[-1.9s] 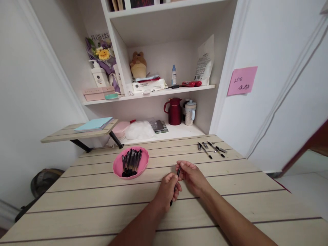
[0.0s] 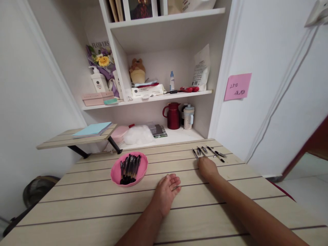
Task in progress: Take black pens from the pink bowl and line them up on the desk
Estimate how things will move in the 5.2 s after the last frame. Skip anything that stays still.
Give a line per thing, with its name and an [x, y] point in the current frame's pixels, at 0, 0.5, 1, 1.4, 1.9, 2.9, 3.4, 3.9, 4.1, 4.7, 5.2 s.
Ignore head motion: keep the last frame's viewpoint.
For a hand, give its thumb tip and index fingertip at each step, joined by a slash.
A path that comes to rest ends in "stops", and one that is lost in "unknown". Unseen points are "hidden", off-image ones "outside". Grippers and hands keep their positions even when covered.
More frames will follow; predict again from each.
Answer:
black pen: hidden hidden hidden hidden hidden hidden [137, 163] [144, 161] [169, 182] [176, 196] [177, 197]
clear and black pen cap: hidden hidden hidden hidden hidden hidden hidden [145, 155] [171, 173] [178, 183] [178, 178]
left hand: [168, 175]/[173, 176] [169, 175]/[175, 176] [169, 176]/[174, 176] [170, 176]/[174, 177] [143, 163]/[144, 161] [133, 172]/[130, 171] [138, 165]/[135, 169] [149, 161]/[146, 161] [172, 179]/[170, 182] [178, 185]/[182, 193] [183, 188]/[182, 193]
right hand: [203, 164]/[200, 165] [203, 163]/[201, 161] [205, 163]/[202, 160] [197, 166]/[195, 165] [171, 184]/[172, 184] [171, 186]/[173, 186] [171, 186]/[173, 186] [170, 184]/[172, 186] [180, 169]/[172, 174] [182, 169]/[178, 173] [175, 174]/[173, 182]

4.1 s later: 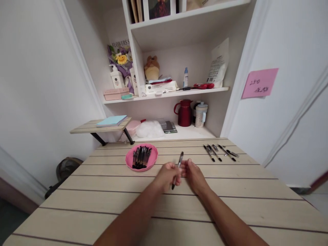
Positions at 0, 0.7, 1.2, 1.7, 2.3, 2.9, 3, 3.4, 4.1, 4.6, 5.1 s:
black pen: [177, 170] [183, 182] [184, 183] [183, 184] [183, 187] [184, 186] [184, 186] [182, 184] [180, 181] stops
clear and black pen cap: [181, 158] [187, 166] [187, 163] [184, 166] [203, 157] [200, 147] stops
left hand: [181, 167]/[179, 170] [186, 173]/[189, 180] [190, 176]/[189, 181] [189, 177]/[187, 182] [187, 178]/[191, 183] [188, 178]/[191, 183] [187, 178]/[191, 183] [184, 175]/[189, 181] [184, 171]/[185, 175] stops
right hand: [189, 160]/[180, 164] [190, 159]/[186, 163] [183, 163]/[181, 171] [187, 161]/[184, 168] [201, 158]/[198, 162] [203, 153]/[203, 152] [203, 152]/[203, 152] [195, 154]/[195, 155] [183, 160]/[184, 167] [183, 161]/[182, 168] [186, 160]/[182, 165]

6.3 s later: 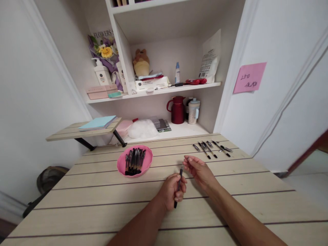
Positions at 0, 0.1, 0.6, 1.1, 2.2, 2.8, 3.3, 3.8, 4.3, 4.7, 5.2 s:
black pen: [178, 187] [178, 187] [178, 187] [178, 186] [173, 170] [198, 149] [197, 149] [198, 152] stops
left hand: [181, 176]/[185, 182] [181, 176]/[185, 182] [180, 175]/[184, 182] [179, 174]/[185, 181] [169, 167]/[173, 164] [172, 170]/[175, 167] [172, 170]/[175, 167] [158, 158]/[158, 155] unknown
right hand: [187, 160]/[184, 158] [188, 160]/[186, 160] [193, 151]/[191, 149] [195, 151]/[192, 150] [180, 180]/[185, 185] [201, 156]/[201, 157] [202, 156]/[202, 155] [177, 176]/[178, 180] [172, 182]/[172, 184] stops

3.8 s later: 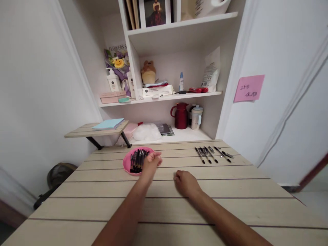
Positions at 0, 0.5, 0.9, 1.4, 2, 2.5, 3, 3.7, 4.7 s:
black pen: hidden hidden hidden hidden [177, 185] [179, 189] [182, 193] [180, 189] [178, 186]
clear and black pen cap: hidden hidden hidden hidden [181, 170] [182, 174] [193, 169] [194, 150] [192, 151]
right hand: [178, 177]/[179, 180] [173, 182]/[173, 184] [172, 182]/[173, 184] [172, 180]/[173, 182] [180, 166]/[179, 171] [185, 164]/[183, 169] [194, 161]/[191, 163] [195, 155]/[194, 154] [178, 164]/[179, 170]

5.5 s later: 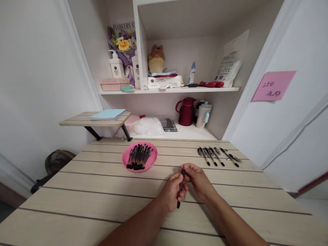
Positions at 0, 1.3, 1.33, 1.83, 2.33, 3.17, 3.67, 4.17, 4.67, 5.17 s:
black pen: [181, 189] [182, 185] [182, 185] [180, 184] [180, 184] [185, 186] [182, 180] [196, 159] [197, 155] [199, 154]
left hand: [183, 175]/[186, 180] [184, 174]/[187, 173] [184, 174]/[187, 173] [180, 174]/[184, 175] [180, 173]/[184, 174] [189, 181]/[187, 180] [183, 175]/[179, 173] [183, 175]/[182, 170] stops
right hand: [185, 166]/[183, 170] [203, 151]/[201, 151] [205, 151]/[203, 152] [202, 158]/[203, 160] [191, 166]/[193, 175] [185, 170]/[188, 176] [181, 183]/[187, 187] [199, 163]/[200, 167] [199, 161]/[201, 161] [199, 161]/[201, 162]

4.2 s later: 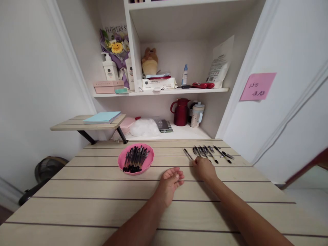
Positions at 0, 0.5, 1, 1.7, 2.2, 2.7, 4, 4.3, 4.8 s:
black pen: hidden hidden hidden hidden hidden [174, 174] [173, 182] [175, 183] [176, 191]
clear and black pen cap: hidden hidden hidden hidden hidden [179, 161] [177, 165] [179, 166] [186, 163]
left hand: [179, 175]/[178, 170] [180, 177]/[179, 171] [180, 176]/[180, 171] [160, 160]/[161, 158] [140, 162]/[140, 162] [176, 174]/[173, 172] [177, 175]/[176, 179] [179, 176]/[180, 176] [181, 181]/[183, 182]
right hand: [195, 162]/[196, 166] [195, 160]/[196, 160] [195, 160]/[197, 161] [176, 182]/[176, 182] [174, 183]/[175, 184] [179, 159]/[175, 159] [174, 164]/[172, 169] [177, 163]/[174, 168] [188, 158]/[181, 159]

